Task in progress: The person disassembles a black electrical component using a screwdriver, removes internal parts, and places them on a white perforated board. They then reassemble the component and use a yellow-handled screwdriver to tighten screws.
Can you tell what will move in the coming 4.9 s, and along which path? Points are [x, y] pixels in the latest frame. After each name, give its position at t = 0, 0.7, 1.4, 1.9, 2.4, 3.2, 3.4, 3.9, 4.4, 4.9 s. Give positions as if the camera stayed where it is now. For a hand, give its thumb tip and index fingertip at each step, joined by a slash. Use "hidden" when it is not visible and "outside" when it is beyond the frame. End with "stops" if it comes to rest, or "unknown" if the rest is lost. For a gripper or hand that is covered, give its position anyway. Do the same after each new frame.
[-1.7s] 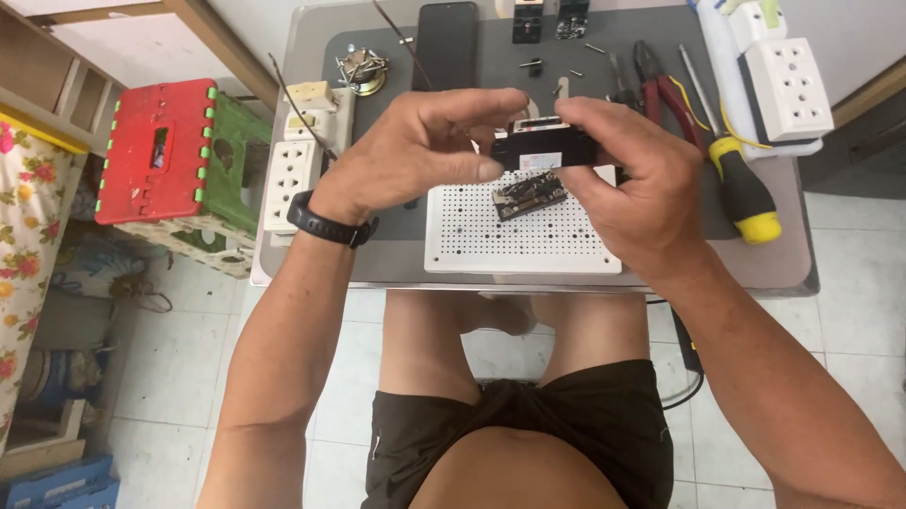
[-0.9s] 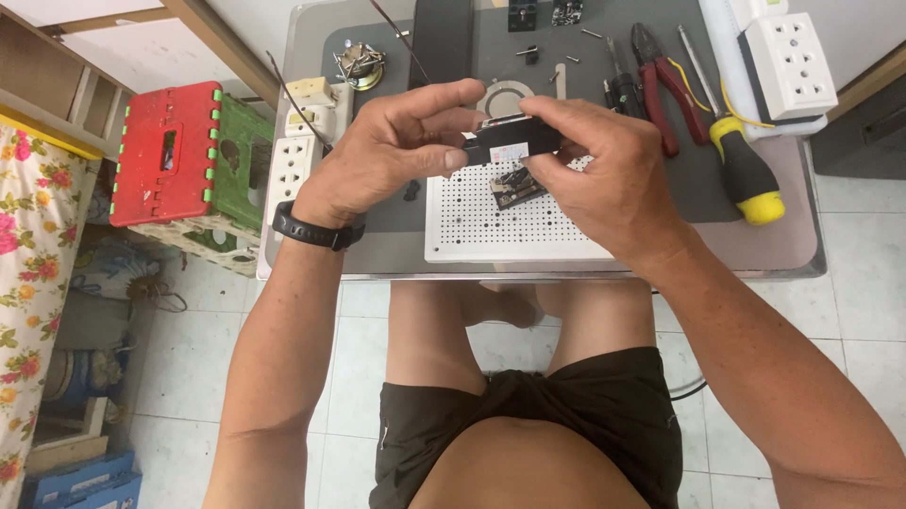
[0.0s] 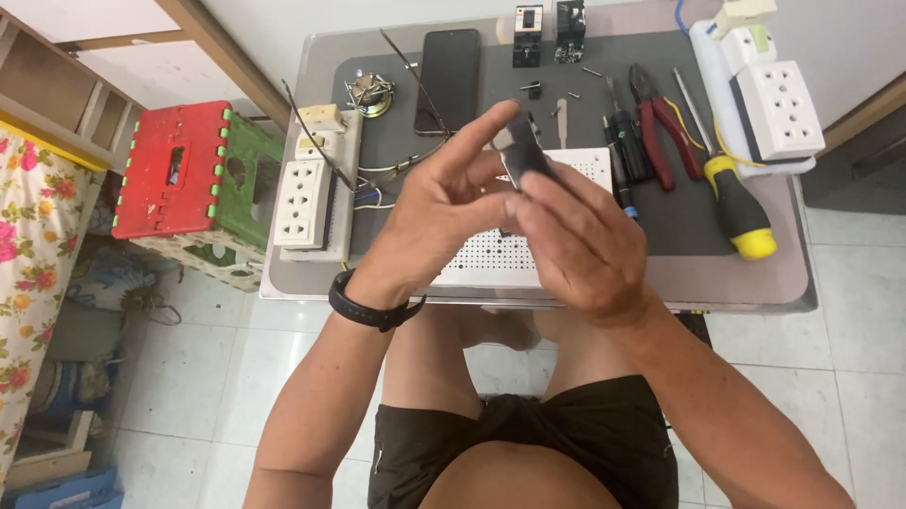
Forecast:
black breaker cover with white label: [522, 153] [461, 152] [465, 149] [511, 104] [509, 124] stops
black breaker base with metal mechanism: [527, 214] [527, 214] [527, 214] [527, 214] [527, 214] [519, 208] [514, 207] [498, 205] stops
left hand: [523, 200]/[517, 106] [454, 186]/[443, 98] [460, 176]/[450, 95] [489, 123]/[525, 83] [478, 122]/[489, 109] [487, 222]/[506, 155] [481, 220]/[494, 152] [377, 269]/[377, 257] [395, 217]/[405, 213] [563, 180]/[599, 176]
right hand: [512, 208]/[522, 201] [738, 244]/[727, 217] [712, 268]/[696, 247] [556, 372]/[550, 360] [558, 360]/[548, 351] [555, 365]/[547, 352] [555, 361]/[550, 348] [560, 361]/[554, 349] [558, 359]/[550, 347] [548, 355]/[541, 347]

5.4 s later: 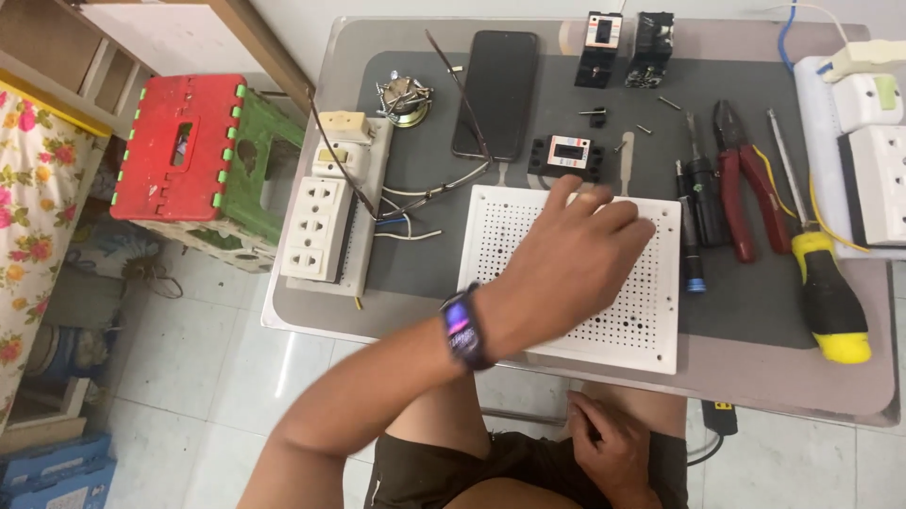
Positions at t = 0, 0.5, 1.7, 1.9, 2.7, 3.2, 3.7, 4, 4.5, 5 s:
black breaker base with metal mechanism: [554, 260] [563, 260] [572, 281] stops
left hand: [611, 230]/[625, 249] [563, 296]/[547, 237] [431, 222]/[440, 165] [394, 94]/[409, 84] [417, 85]/[411, 87] [451, 87]/[450, 103] [502, 288]/[511, 281] [521, 291]/[529, 290] [466, 242]/[455, 251] [488, 303]/[503, 297]
right hand: [580, 405]/[572, 398] [579, 408]/[572, 398] [577, 407]/[570, 397] [580, 408]/[573, 397] [581, 406]/[576, 399] [579, 410]/[575, 400] [576, 412]/[571, 398] [577, 412]/[571, 403] [577, 413]/[572, 401] [609, 430]/[612, 419]

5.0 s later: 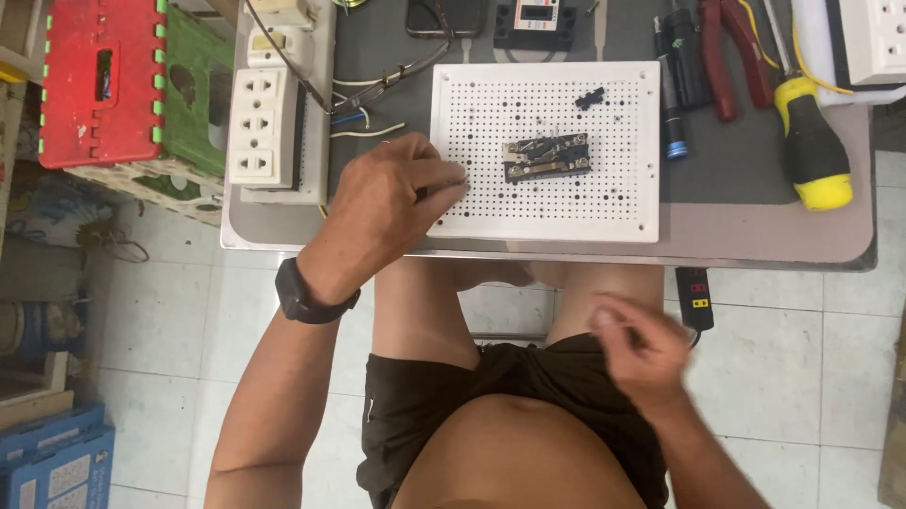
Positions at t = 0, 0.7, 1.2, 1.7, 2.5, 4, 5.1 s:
black breaker base with metal mechanism: [546, 157] [547, 157] [552, 157] [554, 159] [555, 153] [570, 105] [560, 126]
slim screwdriver with blue cap: [668, 96] [668, 96] [668, 96] [668, 96] [668, 96] [697, 99] [680, 165]
left hand: [455, 187]/[470, 177] [511, 184]/[528, 116] [553, 163]/[560, 128] [562, 160]/[594, 141] [524, 178]/[589, 99] [557, 118]/[563, 60] [565, 103]/[563, 120]
right hand: [590, 313]/[592, 301] [568, 175]/[573, 121] [573, 179]/[581, 109] [574, 180]/[586, 104] [576, 178]/[597, 97] [696, 130]/[701, 90] [698, 185]/[710, 156]

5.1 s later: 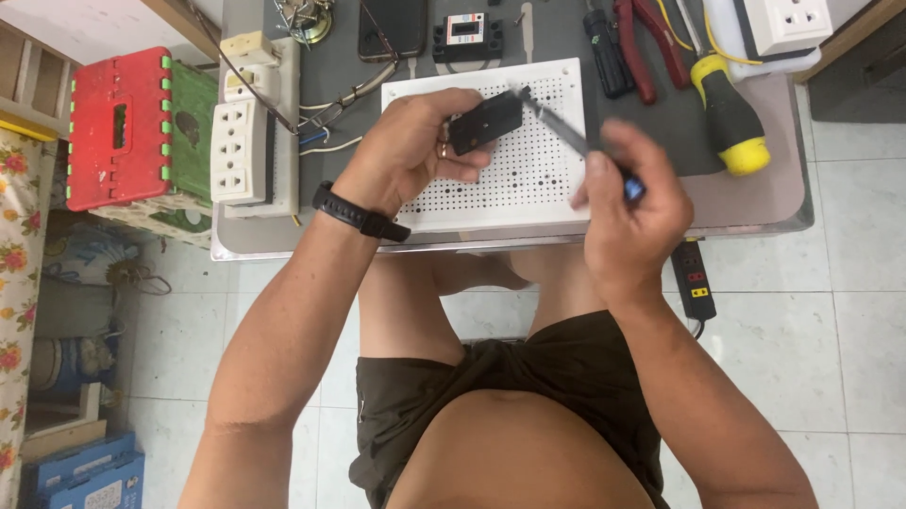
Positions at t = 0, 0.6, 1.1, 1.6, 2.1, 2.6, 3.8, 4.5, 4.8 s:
black breaker base with metal mechanism: [486, 122] [475, 71] [505, 101] [503, 115] [512, 115] [513, 109] [484, 121] stops
copper contact strip: hidden hidden hidden [463, 87] [445, 104] [427, 121] hidden hidden hidden
slim screwdriver with blue cap: [578, 141] [609, 54] [573, 50] [537, 58] [537, 63] [548, 56] [559, 163] stops
left hand: [481, 100]/[488, 117] [464, 44]/[469, 38] [501, 71]/[523, 45] [477, 91]/[493, 63] [429, 98]/[454, 99] [406, 102]/[413, 47] [469, 105]/[476, 114] [467, 104]/[481, 110] [469, 107]/[482, 107]
right hand: [598, 157]/[605, 130] [574, 68]/[547, 73] [518, 92]/[511, 89] [504, 132]/[509, 106] [519, 128]/[517, 94] [544, 111]/[529, 84] [569, 170]/[569, 161] [559, 163]/[560, 154] [566, 156]/[564, 151]

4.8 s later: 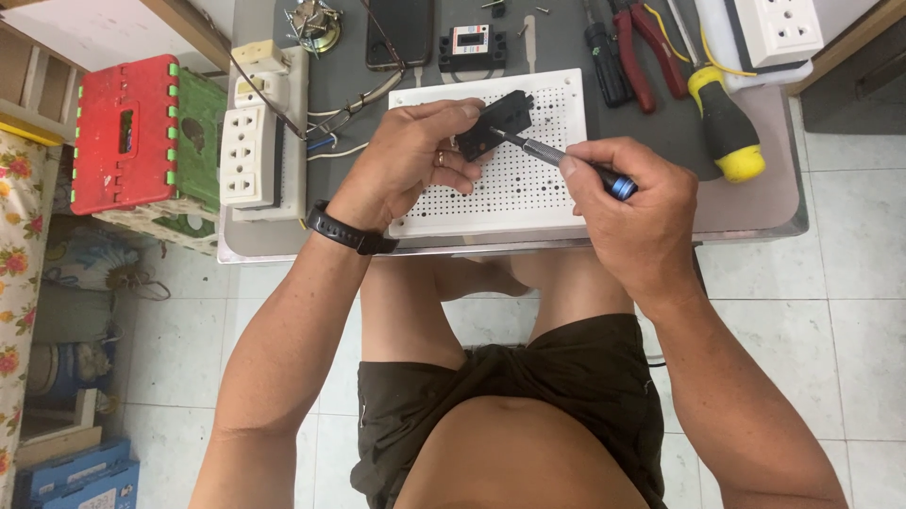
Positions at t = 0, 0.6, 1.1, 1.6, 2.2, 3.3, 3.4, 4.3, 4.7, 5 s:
slim screwdriver with blue cap: [563, 161] [547, 159] [541, 156] [545, 140] [541, 134] [526, 144] [528, 146] [527, 137] [531, 142] [531, 143]
left hand: [477, 112]/[488, 113] [477, 117]/[481, 106] [474, 110]/[488, 96] [473, 111]/[489, 96] [475, 109]/[487, 96] [478, 115]/[490, 99] [477, 114]/[488, 101] [475, 115]/[488, 100] [475, 112]/[488, 98] [467, 108]/[483, 93]
right hand: [571, 160]/[569, 155] [566, 147]/[554, 165] [527, 132]/[538, 148] [537, 132]/[554, 116] [555, 130]/[540, 162] [553, 161]/[532, 137] [557, 155]/[531, 143] [534, 134]/[574, 173] [519, 146]/[572, 169] [544, 153]/[572, 160]

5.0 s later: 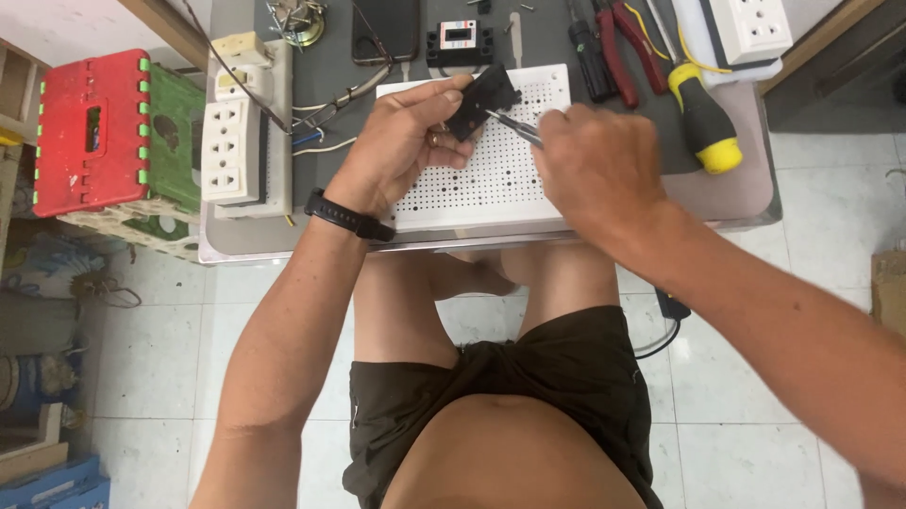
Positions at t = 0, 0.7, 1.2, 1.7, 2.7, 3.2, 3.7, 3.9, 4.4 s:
slim screwdriver with blue cap: [527, 133] [616, 118] stops
yellow and black screwdriver: [701, 113] [701, 113] [698, 106] [782, 221] [684, 228] [660, 202] [666, 205] [653, 206] [686, 202]
left hand: [461, 99]/[475, 85] [457, 97]/[468, 80] [461, 95]/[474, 88] [471, 84]/[485, 108] [478, 103]/[488, 100] [474, 102]/[490, 99] [473, 99]/[489, 98] stops
right hand: [536, 145]/[563, 151] [610, 139]/[612, 114] [678, 128]/[721, 91] [795, 243]/[839, 212] [668, 235]/[728, 213] [665, 206]/[696, 170] [620, 235]/[733, 129] [653, 224]/[695, 181] [636, 229]/[798, 119]

